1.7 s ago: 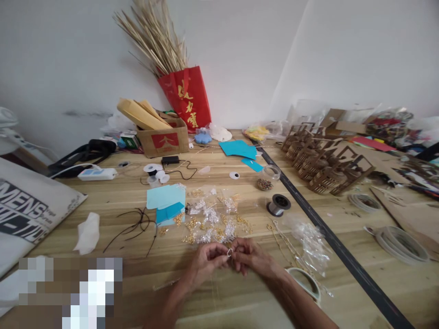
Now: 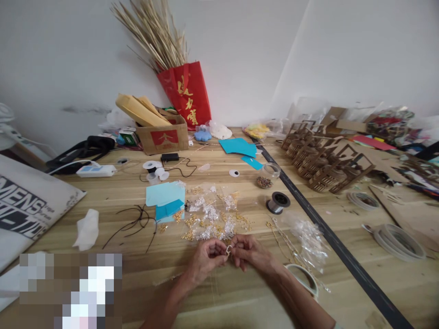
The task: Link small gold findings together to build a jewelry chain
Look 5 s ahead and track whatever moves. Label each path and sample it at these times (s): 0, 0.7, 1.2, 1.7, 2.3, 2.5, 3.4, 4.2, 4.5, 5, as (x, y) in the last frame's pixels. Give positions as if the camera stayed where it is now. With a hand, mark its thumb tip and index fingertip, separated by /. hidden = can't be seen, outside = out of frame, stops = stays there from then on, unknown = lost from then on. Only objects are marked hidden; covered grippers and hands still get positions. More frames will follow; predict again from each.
left hand: (231, 259)/(228, 255) (232, 259)/(228, 255) (232, 255)/(227, 251) (230, 253)/(224, 247) (230, 252)/(225, 246) (230, 253)/(226, 247) (232, 258)/(228, 253) stops

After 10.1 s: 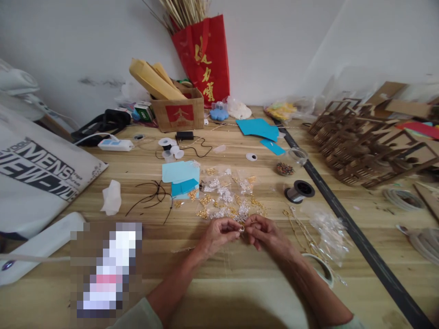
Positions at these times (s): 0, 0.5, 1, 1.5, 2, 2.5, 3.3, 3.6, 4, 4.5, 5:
left hand: (244, 236)/(242, 231) (243, 234)/(241, 229) (243, 233)/(240, 226) (242, 232)/(239, 225) (242, 231)/(240, 225) (242, 231)/(240, 225) (243, 231)/(240, 226) (242, 229)/(240, 225) (242, 229)/(238, 224) (235, 226)/(236, 223) (236, 227)/(237, 224)
right hand: (246, 229)/(246, 229) (244, 231)/(245, 232) (244, 233)/(245, 232) (242, 232)/(242, 232) (245, 230)/(245, 235) (251, 224)/(251, 230) (262, 218)/(263, 224) (260, 219)/(260, 224) (251, 224)/(253, 230) (244, 233)/(245, 239) (248, 239)/(241, 238)

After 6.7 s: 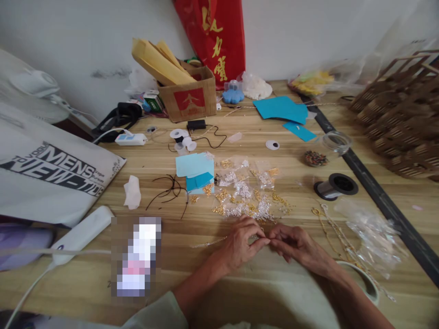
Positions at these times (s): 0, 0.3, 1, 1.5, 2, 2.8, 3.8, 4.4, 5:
left hand: (272, 242)/(266, 243) (270, 240)/(266, 242) (277, 248)/(268, 237) (272, 245)/(267, 246) (266, 240)/(264, 242) (272, 240)/(264, 239) (272, 240)/(265, 244) (272, 238)/(264, 242) (279, 251)/(270, 234)
right hand: (270, 241)/(271, 248) (270, 241)/(272, 247) (272, 242)/(273, 246) (271, 241)/(272, 246) (272, 240)/(272, 242) (273, 236)/(271, 239) (270, 244)/(268, 241) stops

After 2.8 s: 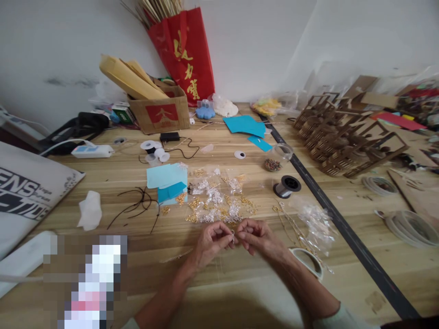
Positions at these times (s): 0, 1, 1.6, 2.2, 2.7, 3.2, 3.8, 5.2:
left hand: (237, 237)/(232, 239) (237, 237)/(233, 243) (237, 236)/(232, 241) (243, 246)/(237, 233) (241, 242)/(234, 244) (242, 244)/(234, 245) (240, 244)/(233, 245) (238, 244)/(235, 243)

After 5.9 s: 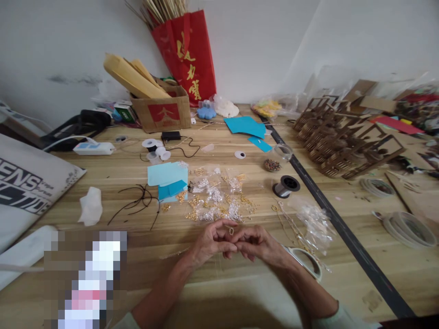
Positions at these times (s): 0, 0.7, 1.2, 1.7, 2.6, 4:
left hand: (239, 250)/(237, 228) (237, 243)/(235, 226) (238, 242)/(233, 242) (236, 236)/(232, 240) (234, 238)/(232, 242) (233, 233)/(232, 236)
right hand: (235, 246)/(229, 249) (233, 242)/(234, 245) (235, 239)/(238, 243) (242, 232)/(241, 233) (237, 237)/(238, 240) (236, 237)/(239, 243)

